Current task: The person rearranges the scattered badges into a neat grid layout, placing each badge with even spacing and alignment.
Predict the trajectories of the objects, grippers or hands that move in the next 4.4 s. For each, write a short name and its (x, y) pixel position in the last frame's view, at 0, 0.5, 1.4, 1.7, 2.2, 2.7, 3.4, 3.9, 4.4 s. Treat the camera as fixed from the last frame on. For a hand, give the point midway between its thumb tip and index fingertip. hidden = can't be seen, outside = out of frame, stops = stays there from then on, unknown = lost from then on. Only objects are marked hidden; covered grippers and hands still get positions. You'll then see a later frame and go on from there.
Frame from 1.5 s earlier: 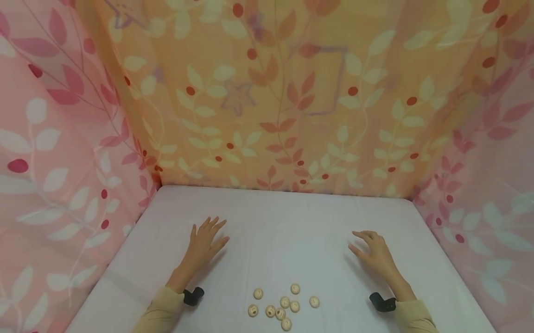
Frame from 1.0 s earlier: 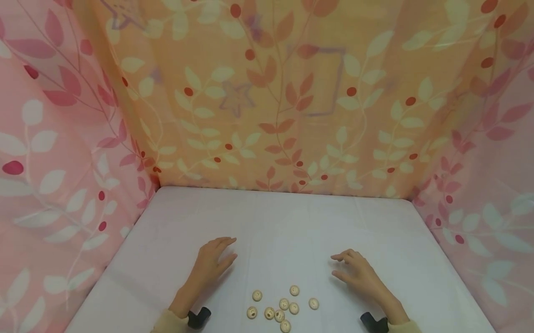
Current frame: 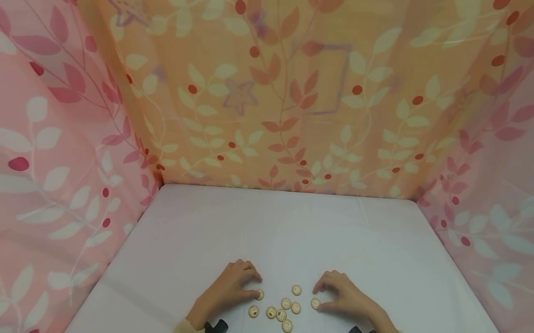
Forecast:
round cream badge: (259, 295) (259, 294) (257, 279) (254, 266) (252, 249) (252, 235) (254, 225) stops
left hand: (260, 291) (260, 296) (257, 283) (253, 268) (251, 250) (250, 237) (252, 226) (253, 224) (252, 229)

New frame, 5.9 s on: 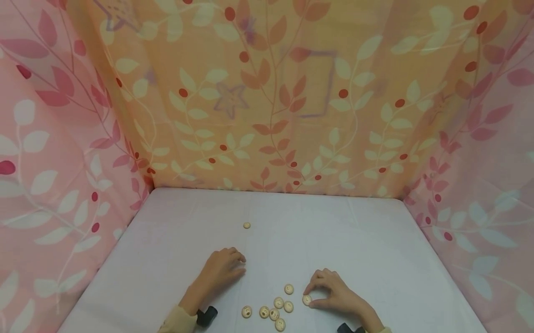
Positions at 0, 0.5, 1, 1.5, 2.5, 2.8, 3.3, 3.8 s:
round cream badge with dark mark: (247, 312) (247, 312) (247, 312) (247, 312) (247, 312) (246, 310) (243, 295) (238, 282)
left hand: (244, 268) (244, 281) (245, 292) (245, 310) (245, 317) (244, 314) (243, 298) (237, 284)

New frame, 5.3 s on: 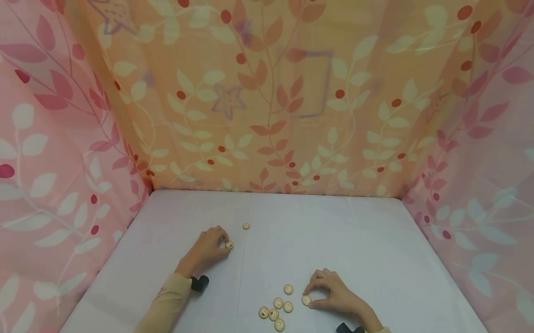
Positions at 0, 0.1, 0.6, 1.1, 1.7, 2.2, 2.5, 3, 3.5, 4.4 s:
round cream badge with dark mark: (229, 245) (229, 243) (227, 234) (227, 228) stops
left hand: (226, 247) (226, 245) (224, 235) (224, 229) (224, 229) (224, 228) (224, 230) (224, 235) (225, 245) (237, 263)

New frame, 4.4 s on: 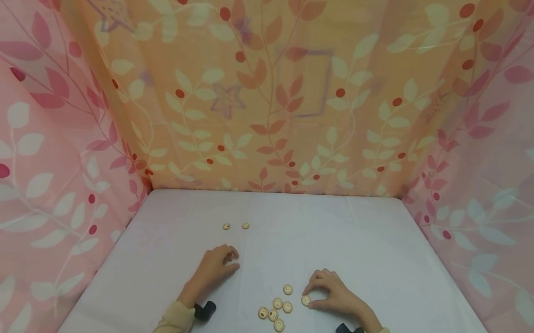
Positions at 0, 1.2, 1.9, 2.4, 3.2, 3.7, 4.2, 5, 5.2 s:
round cream badge with dark mark: (263, 313) (263, 313) (263, 313) (263, 313) (260, 308) (249, 296) (236, 279) (221, 258) (219, 254)
left hand: (236, 263) (256, 299) (260, 319) (261, 318) (257, 312) (247, 299) (233, 283) (218, 260) (215, 257)

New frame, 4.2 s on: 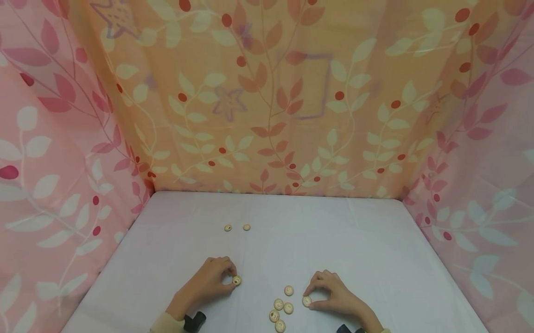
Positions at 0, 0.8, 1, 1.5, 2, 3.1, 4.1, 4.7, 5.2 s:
round cream badge with dark mark: (237, 280) (222, 259) (220, 255) (216, 247) (213, 241) (209, 229) stops
left hand: (234, 283) (219, 261) (217, 258) (213, 249) (209, 242) (205, 231) (205, 231) (206, 238) (211, 243)

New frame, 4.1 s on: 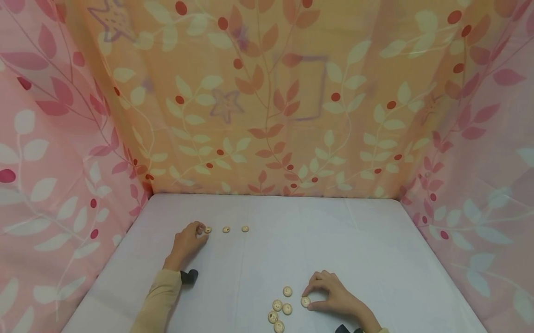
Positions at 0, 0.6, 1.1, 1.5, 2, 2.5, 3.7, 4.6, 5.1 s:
left hand: (203, 233) (205, 239) (209, 245) (217, 251) (227, 255) (240, 261) (274, 299) (277, 307) (274, 302)

